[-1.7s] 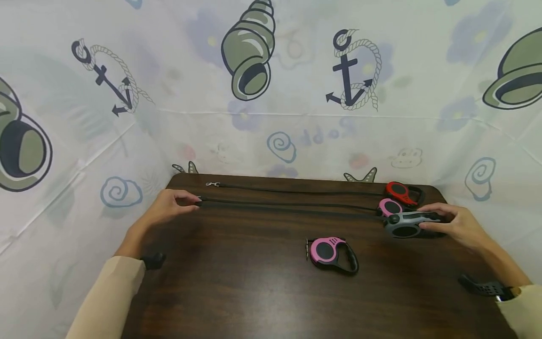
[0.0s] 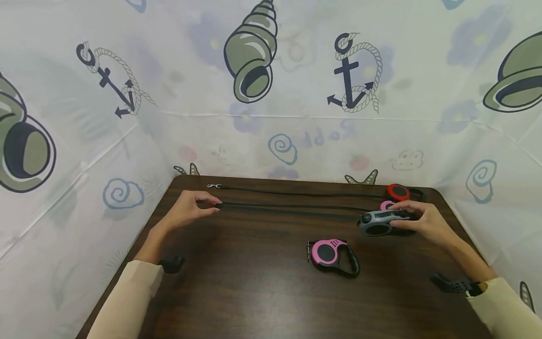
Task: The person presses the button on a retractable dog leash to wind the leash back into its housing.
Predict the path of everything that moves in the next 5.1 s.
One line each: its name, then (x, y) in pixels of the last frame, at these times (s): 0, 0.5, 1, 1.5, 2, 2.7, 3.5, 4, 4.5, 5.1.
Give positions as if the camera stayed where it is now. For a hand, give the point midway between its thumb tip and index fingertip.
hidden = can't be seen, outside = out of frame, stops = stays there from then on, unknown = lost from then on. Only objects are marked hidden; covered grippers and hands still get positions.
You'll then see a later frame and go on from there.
gray retractable dog leash: (387, 223) (379, 222) (371, 220) (365, 219) (355, 219) (345, 219) (337, 220) (333, 219) (328, 220) (325, 220)
left hand: (213, 208) (218, 208) (229, 207) (235, 207) (244, 208) (256, 210) (270, 211) (277, 212) (286, 214) (293, 215)
right hand: (383, 215) (376, 213) (369, 212) (363, 212) (353, 211) (342, 211) (335, 212) (329, 211) (324, 212) (320, 213)

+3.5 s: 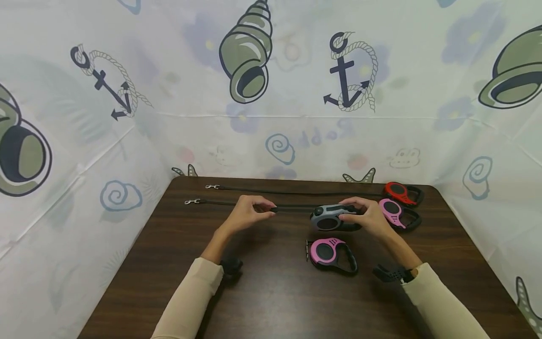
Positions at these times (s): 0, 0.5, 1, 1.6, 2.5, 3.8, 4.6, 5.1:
gray retractable dog leash: (335, 218) (331, 218) (326, 219) (323, 219) (325, 220) (327, 223) stops
left hand: (268, 211) (275, 212) (284, 213) (291, 214) (294, 214) (296, 216) (292, 216) (280, 213)
right hand: (333, 211) (327, 210) (322, 211) (318, 212) (321, 211) (325, 211) (329, 212) (340, 211)

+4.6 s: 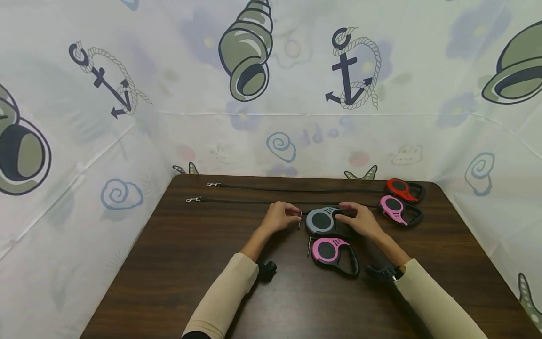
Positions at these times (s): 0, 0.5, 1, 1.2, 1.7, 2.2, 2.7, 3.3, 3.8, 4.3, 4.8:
left hand: (293, 215) (281, 212) (262, 210) (254, 210) (226, 206) (203, 201) (195, 199) stops
right hand: (331, 210) (341, 209) (356, 211) (363, 211) (380, 218) (391, 220) stops

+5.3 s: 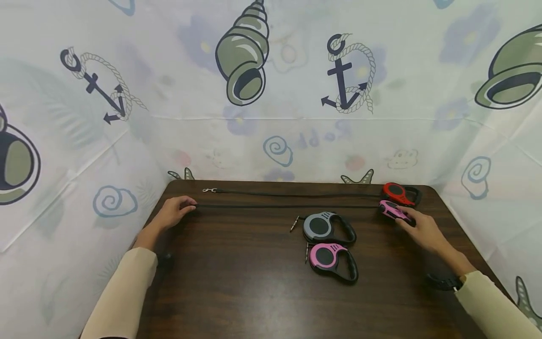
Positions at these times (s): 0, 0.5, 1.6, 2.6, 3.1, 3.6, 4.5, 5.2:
pink retractable dog leash: (397, 213) (400, 210) (414, 223) (417, 226) (417, 226) (416, 226) (408, 224) (397, 224)
left hand: (189, 205) (186, 205) (180, 216) (176, 218) (176, 218) (177, 216) (187, 213) (200, 211)
right hand: (389, 213) (391, 208) (406, 213) (416, 215) (414, 215) (413, 215) (401, 217) (390, 217)

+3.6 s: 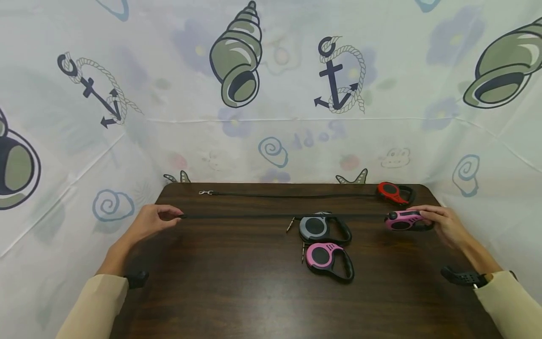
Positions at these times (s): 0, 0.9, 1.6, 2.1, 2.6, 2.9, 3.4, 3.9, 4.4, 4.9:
pink retractable dog leash: (408, 220) (400, 219) (390, 220) (378, 217) (369, 216) (364, 215) (358, 216) (348, 217) (340, 219) (332, 219)
left hand: (175, 217) (184, 215) (198, 212) (209, 211) (220, 210) (226, 209) (234, 210) (242, 209) (249, 210) (256, 211)
right hand: (406, 210) (393, 212) (383, 213) (372, 211) (362, 209) (358, 208) (351, 210) (342, 210) (334, 212) (324, 213)

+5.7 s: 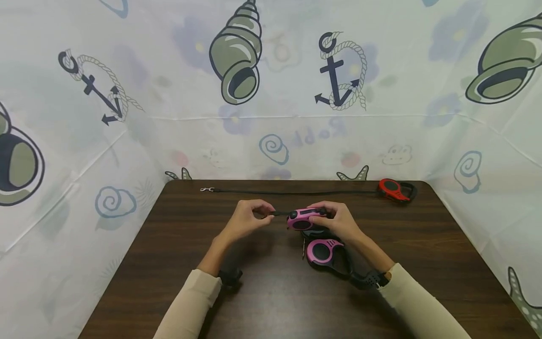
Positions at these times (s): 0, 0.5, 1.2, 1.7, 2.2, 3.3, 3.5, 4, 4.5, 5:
pink retractable dog leash: (308, 219) (298, 221) (281, 221) (270, 222) (265, 220) stops
left hand: (266, 215) (266, 217) (252, 218) (242, 217) (237, 215) (235, 217) (234, 217) (231, 211) (219, 201) (210, 197)
right hand: (302, 214) (291, 214) (273, 213) (262, 212) (257, 211) (257, 212) (258, 212) (272, 208) (302, 202) (342, 198)

